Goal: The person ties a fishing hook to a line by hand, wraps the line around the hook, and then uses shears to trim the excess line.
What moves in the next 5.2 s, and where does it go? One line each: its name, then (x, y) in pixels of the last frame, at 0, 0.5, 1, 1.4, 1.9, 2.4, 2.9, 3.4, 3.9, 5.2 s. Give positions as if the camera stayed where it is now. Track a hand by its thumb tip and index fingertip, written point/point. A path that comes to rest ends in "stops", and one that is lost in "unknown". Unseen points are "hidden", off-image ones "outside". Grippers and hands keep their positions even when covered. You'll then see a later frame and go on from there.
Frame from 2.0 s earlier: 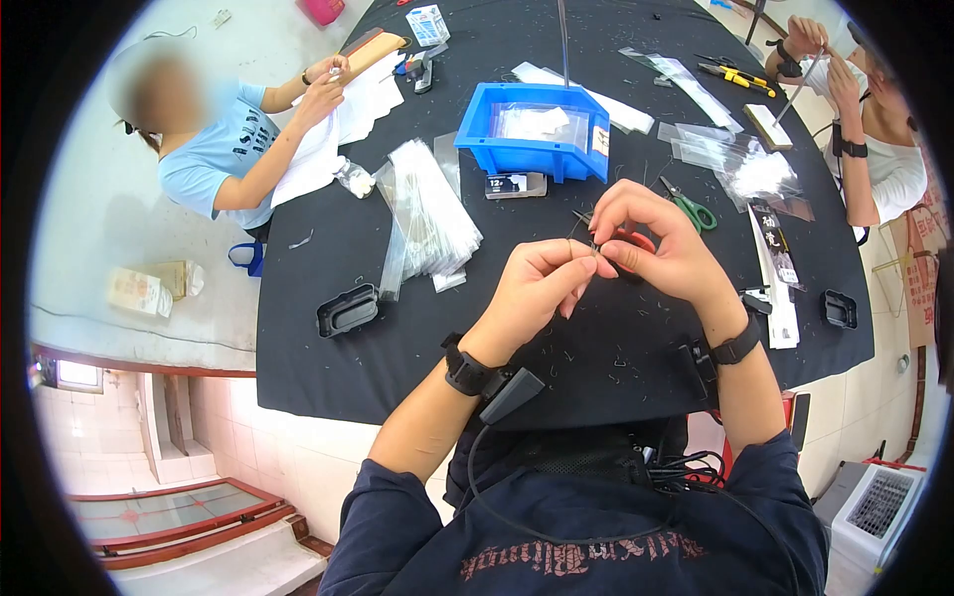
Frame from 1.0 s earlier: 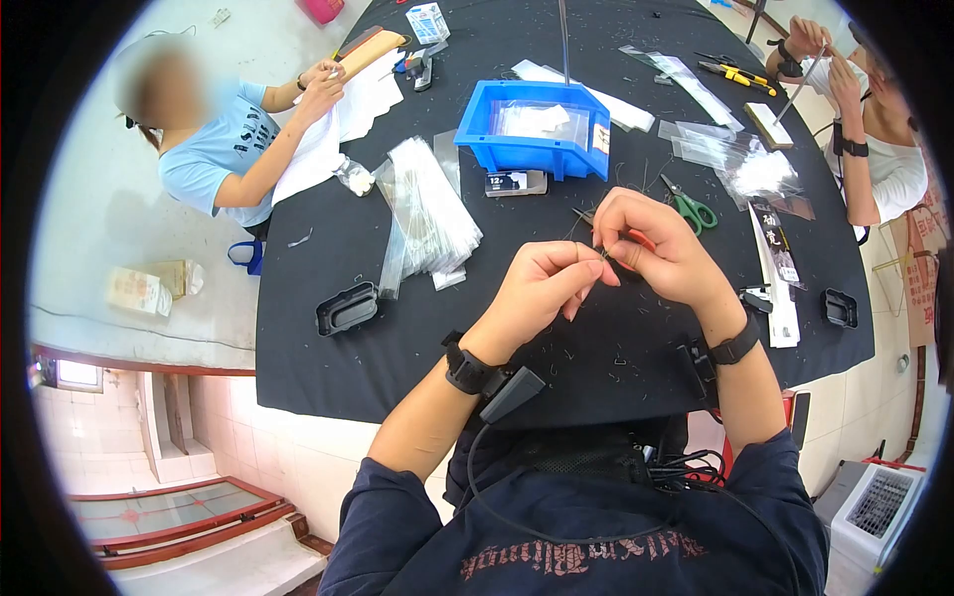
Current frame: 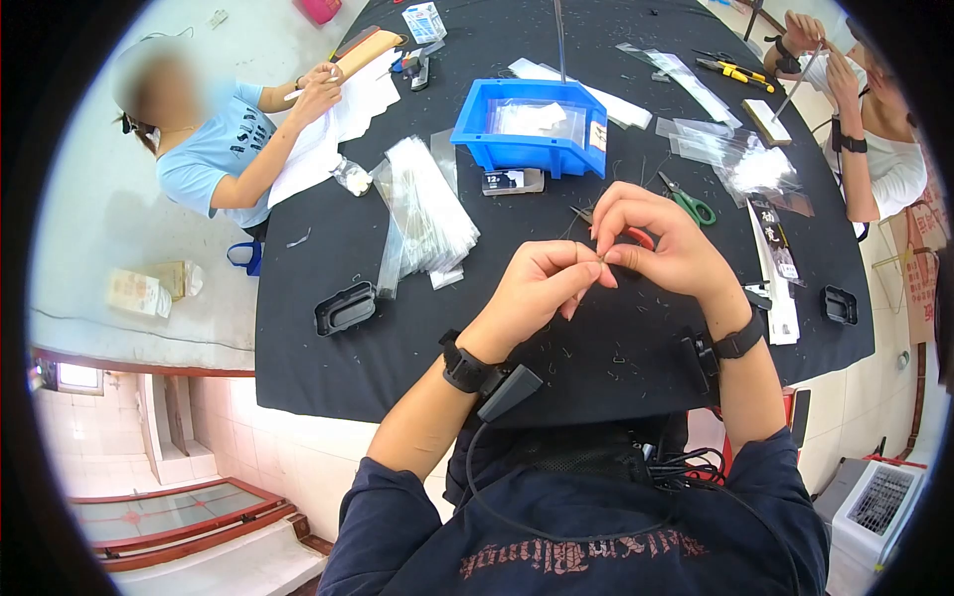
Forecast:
red-handled pliers: (617, 232) (617, 232) (617, 232) (617, 232) (618, 210) (622, 211) (598, 244) (610, 247) stops
fishing hook with thin line: (602, 259) (602, 259) (601, 262) (584, 245) (579, 240) (576, 235) stops
left hand: (596, 267)/(604, 284) (593, 265)/(604, 284) (592, 268)/(600, 284) (579, 254)/(588, 268) (574, 248)/(583, 263) (570, 245)/(581, 260) stops
right hand: (607, 261)/(613, 253) (607, 259)/(614, 250) (607, 261)/(610, 250) (616, 232)/(635, 226) (621, 220)/(631, 226) (632, 208)/(632, 224) (611, 253)/(626, 249) (649, 227)/(657, 224) (658, 234)/(663, 223) (648, 254)/(657, 229)

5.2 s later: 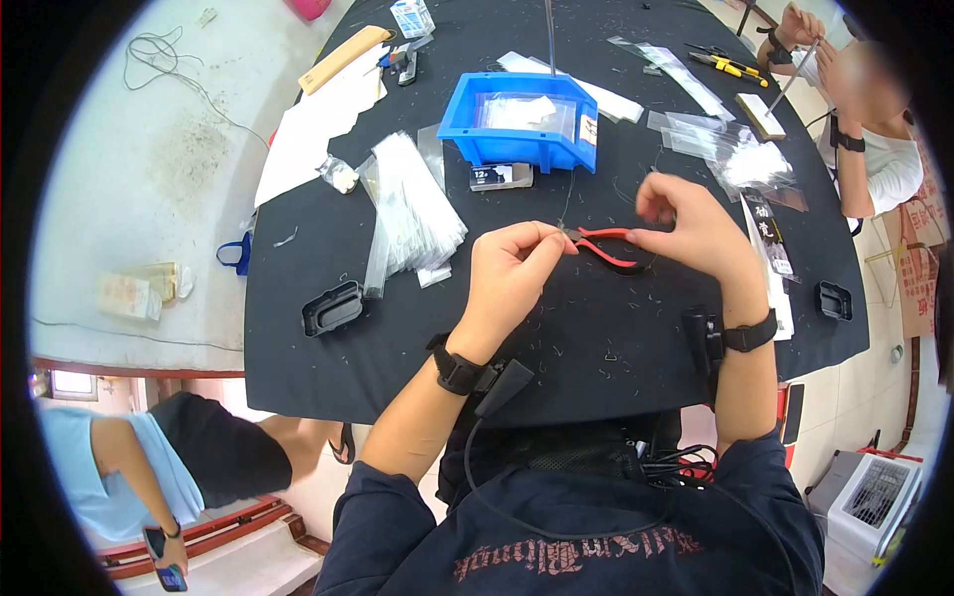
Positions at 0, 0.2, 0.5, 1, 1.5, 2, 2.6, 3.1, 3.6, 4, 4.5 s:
red-handled pliers: (599, 244) (597, 240) (594, 238) (637, 198) (638, 182) (641, 167) (605, 220) (617, 222) stops
right hand: (640, 250)/(649, 225) (598, 258)/(607, 223) (593, 254)/(602, 232) (628, 178)/(619, 187) (651, 163)/(605, 171) (660, 162)/(643, 193) (609, 254)/(617, 236) (626, 254)/(633, 240) stops

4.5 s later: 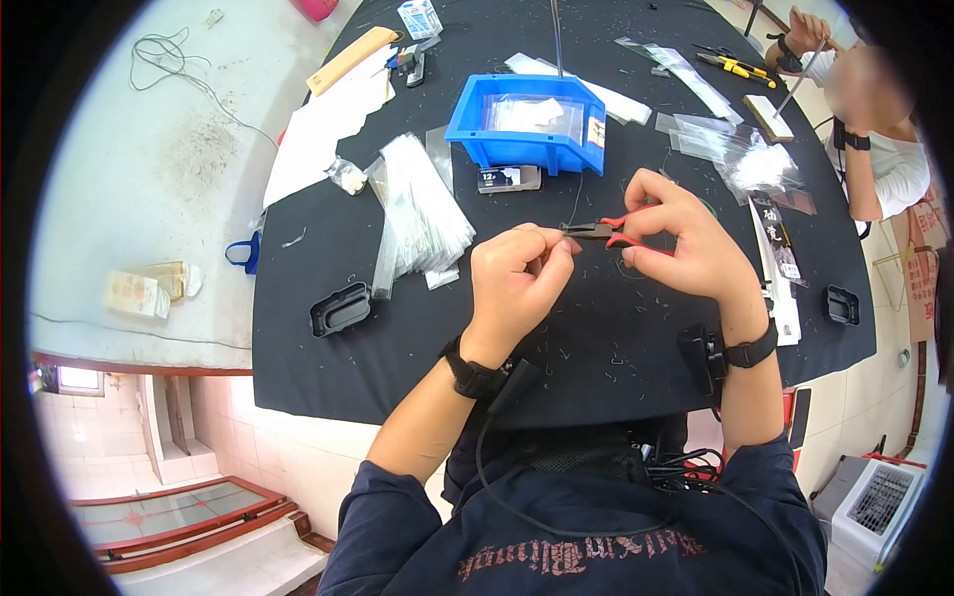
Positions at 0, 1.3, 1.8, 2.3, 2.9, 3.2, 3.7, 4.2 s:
red-handled pliers: (623, 231) (617, 241) (620, 244) (622, 251) (623, 252) (624, 251) (604, 225) (606, 217)
fishing hook with thin line: (566, 232) (559, 226) (559, 225) (562, 227) (562, 228) (562, 228) (551, 222) (543, 220)
left hand: (559, 242)/(568, 246) (552, 233)/(566, 238) (552, 234)/(565, 239) (555, 236)/(568, 242) (556, 238)/(571, 244) (557, 240)/(572, 248) (545, 233)/(565, 242) (538, 228)/(557, 241)
right hand: (634, 258)/(641, 247) (631, 219)/(670, 251) (633, 218)/(674, 251) (632, 218)/(677, 248) (633, 222)/(678, 248) (633, 220)/(678, 250) (621, 234)/(638, 261) (612, 236)/(636, 238)

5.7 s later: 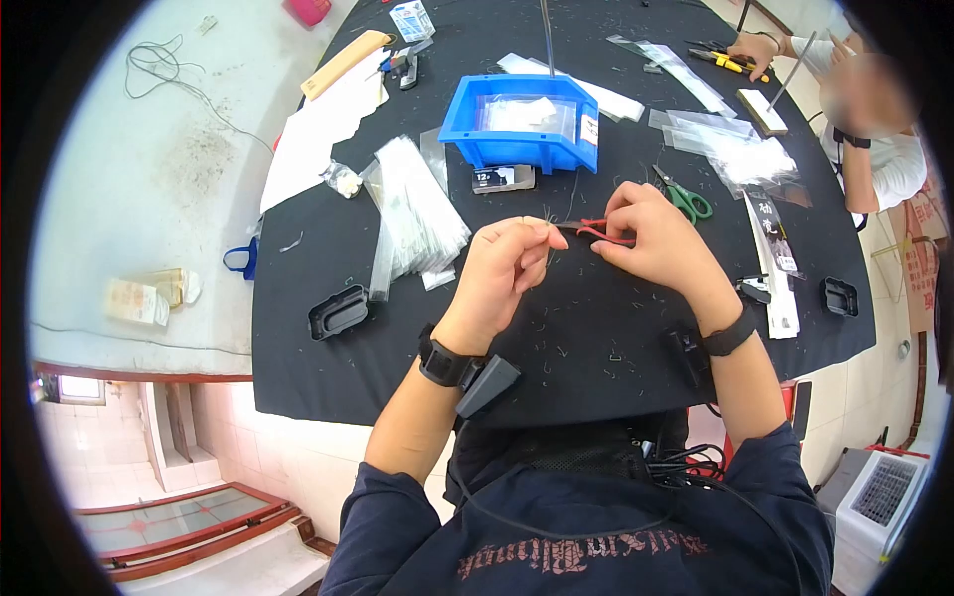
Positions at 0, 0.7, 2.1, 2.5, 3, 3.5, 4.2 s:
red-handled pliers: (596, 229) (597, 252) stops
green-handled shears: (683, 197) (683, 197) (679, 199) (672, 197) (691, 189) (687, 187) (702, 199)
fishing hook with thin line: (550, 222) (577, 240) (574, 240) (575, 240) (569, 234) stops
left hand: (538, 224)/(557, 245) (566, 250)/(580, 271) (567, 245)/(580, 265) (568, 245)/(581, 264) (559, 238)/(573, 257) stops
right hand: (602, 251)/(627, 247) (600, 244)/(591, 215) (697, 208)/(707, 202) (679, 213)/(698, 212) (697, 204)/(714, 212) (683, 203)/(708, 204) (705, 215)/(733, 223)

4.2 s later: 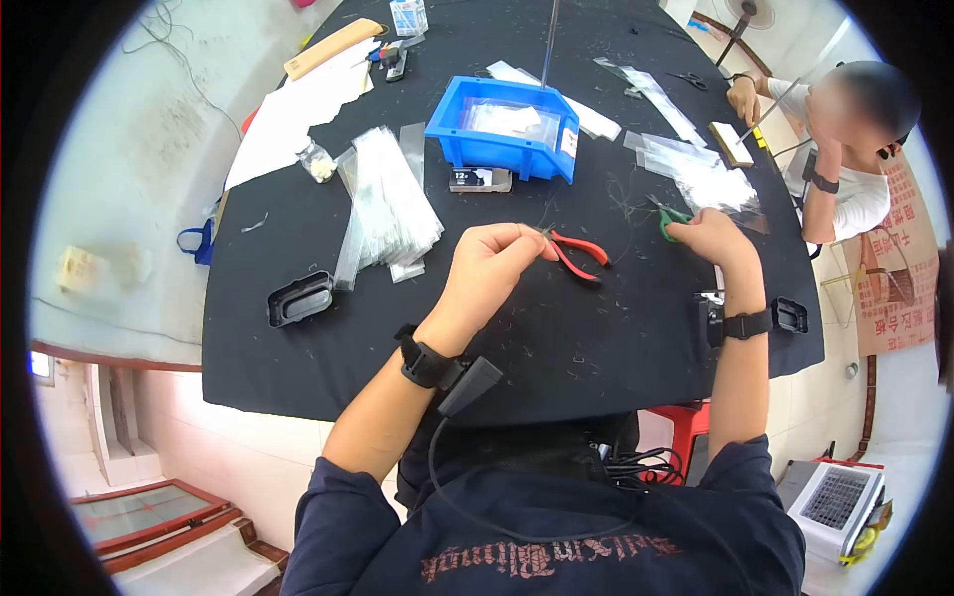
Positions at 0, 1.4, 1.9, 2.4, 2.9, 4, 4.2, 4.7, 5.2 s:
green-handled shears: (669, 218) (673, 229) (676, 237) (680, 232) (677, 234) (686, 224) (689, 223) (695, 198) (577, 239)
fishing hook with thin line: (544, 234) (551, 235) (555, 232) (555, 232) (559, 232) (643, 243) (645, 240) (614, 220) (512, 221)
left hand: (538, 237)/(551, 255) (542, 240)/(555, 260) (548, 234)/(562, 255) (547, 235)/(562, 255) (552, 238)/(565, 257) (634, 244)/(626, 247) (636, 242)/(629, 247) (604, 227)/(605, 245) (500, 230)/(511, 233)
right hand: (670, 232)/(694, 243) (676, 229)/(678, 250) (684, 224)/(677, 257) (692, 214)/(683, 253) (685, 217)/(678, 247) (686, 230)/(696, 249) (692, 227)/(699, 244) (685, 216)/(689, 220) (589, 266)/(604, 254)

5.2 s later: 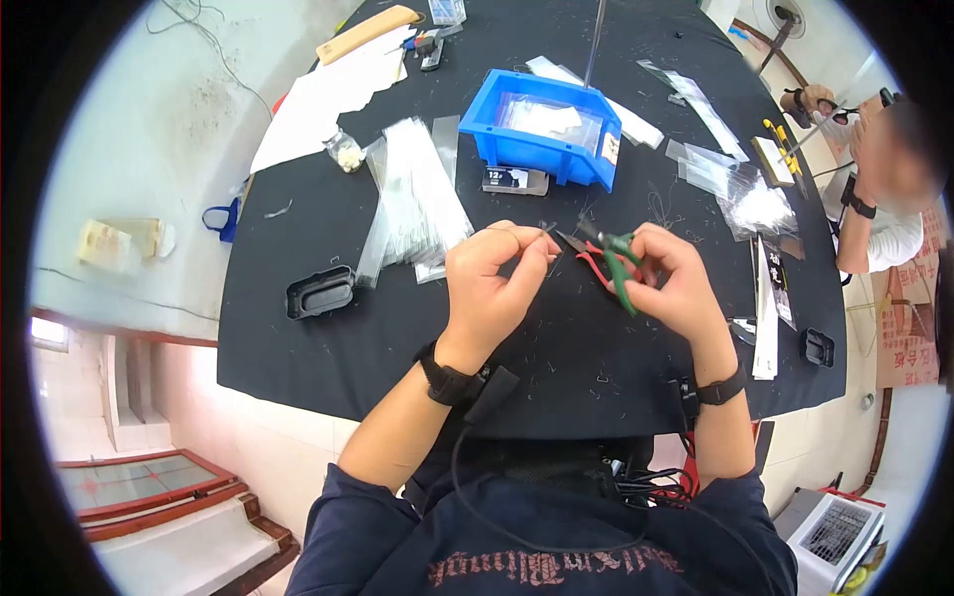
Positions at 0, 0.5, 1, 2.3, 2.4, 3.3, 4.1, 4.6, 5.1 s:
green-handled shears: (614, 256) (600, 271) (599, 271) (627, 250) (617, 263) (603, 277) stops
fishing hook with thin line: (547, 231) (557, 242) (558, 246) (558, 246) (560, 247) (561, 252) stops
left hand: (533, 240)/(544, 244) (545, 254)/(554, 257) (548, 259)/(556, 258) (547, 258)/(553, 263) (549, 258)/(554, 262) (555, 263)/(557, 263) stops
right hand: (624, 284)/(640, 272) (616, 300)/(632, 282) (614, 301)/(628, 282) (627, 275)/(649, 264) (622, 285)/(642, 272) (621, 304)/(635, 286) stops

